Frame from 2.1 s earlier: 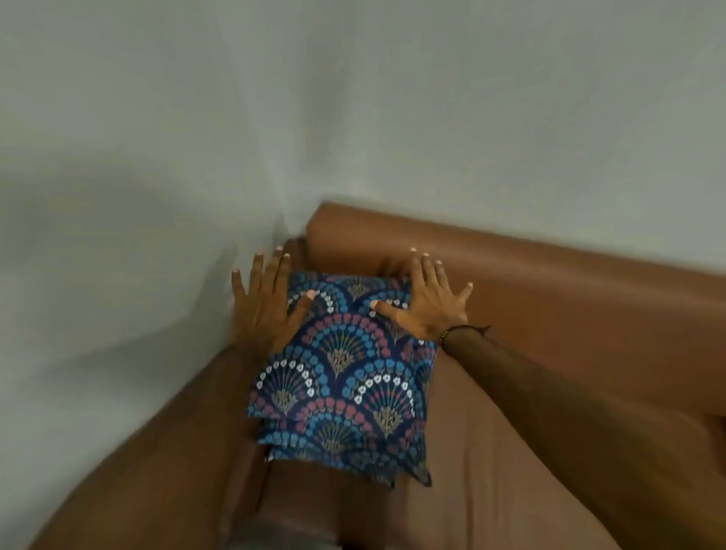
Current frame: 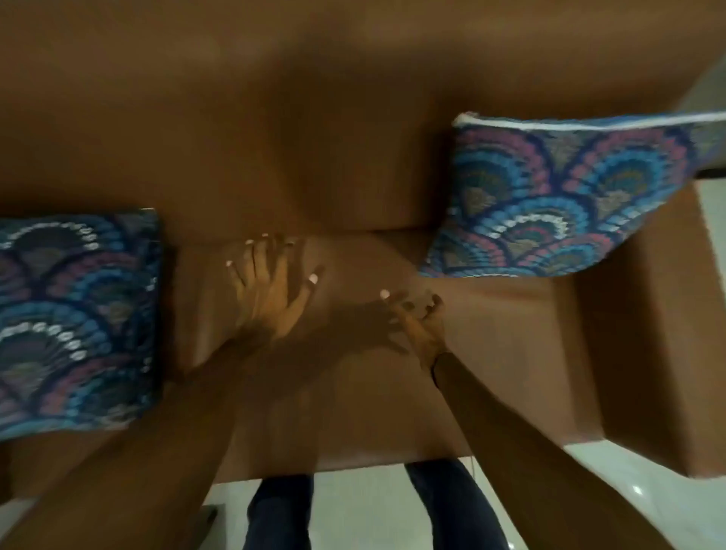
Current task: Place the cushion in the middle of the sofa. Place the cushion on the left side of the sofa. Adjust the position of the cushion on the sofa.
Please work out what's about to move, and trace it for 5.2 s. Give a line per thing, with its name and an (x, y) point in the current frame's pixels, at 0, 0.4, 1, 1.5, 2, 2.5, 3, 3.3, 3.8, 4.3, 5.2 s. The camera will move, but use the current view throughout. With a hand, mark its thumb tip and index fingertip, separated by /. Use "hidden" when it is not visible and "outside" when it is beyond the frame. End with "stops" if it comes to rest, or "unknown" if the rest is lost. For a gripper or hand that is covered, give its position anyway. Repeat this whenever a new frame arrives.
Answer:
blue fan-patterned cushion: (70, 321) outside (23, 316) (313, 217) (351, 225) (351, 225) (351, 225) (351, 225) (351, 225) (312, 217) (273, 222)
blue fan-patterned cushion: (161, 411) (161, 411) (161, 411) (161, 411) (161, 411) (143, 333) (121, 225) (110, 232) (73, 251) stops
left hand: (279, 278)/(254, 246) outside outside (220, 266)/(187, 217) (141, 299)/(130, 278) (10, 312)/(1, 304) outside outside (131, 300)/(72, 280) (264, 267)/(199, 214) (424, 292)/(390, 240)

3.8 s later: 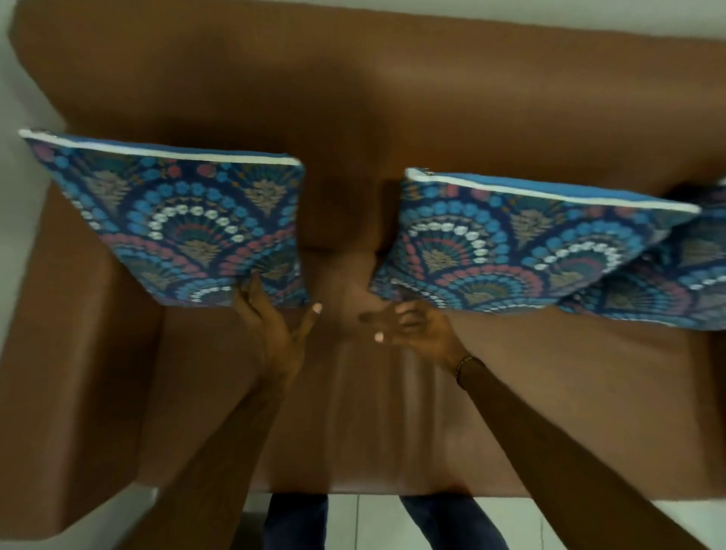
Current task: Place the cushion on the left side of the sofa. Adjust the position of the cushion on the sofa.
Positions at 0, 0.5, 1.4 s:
blue fan-patterned cushion: (516, 245) (477, 240) (498, 245)
left hand: (331, 302)/(269, 273) (452, 285)/(397, 225) (623, 331)/(600, 276)
right hand: (394, 344)/(405, 322) (536, 292)/(575, 254) (699, 323)/outside

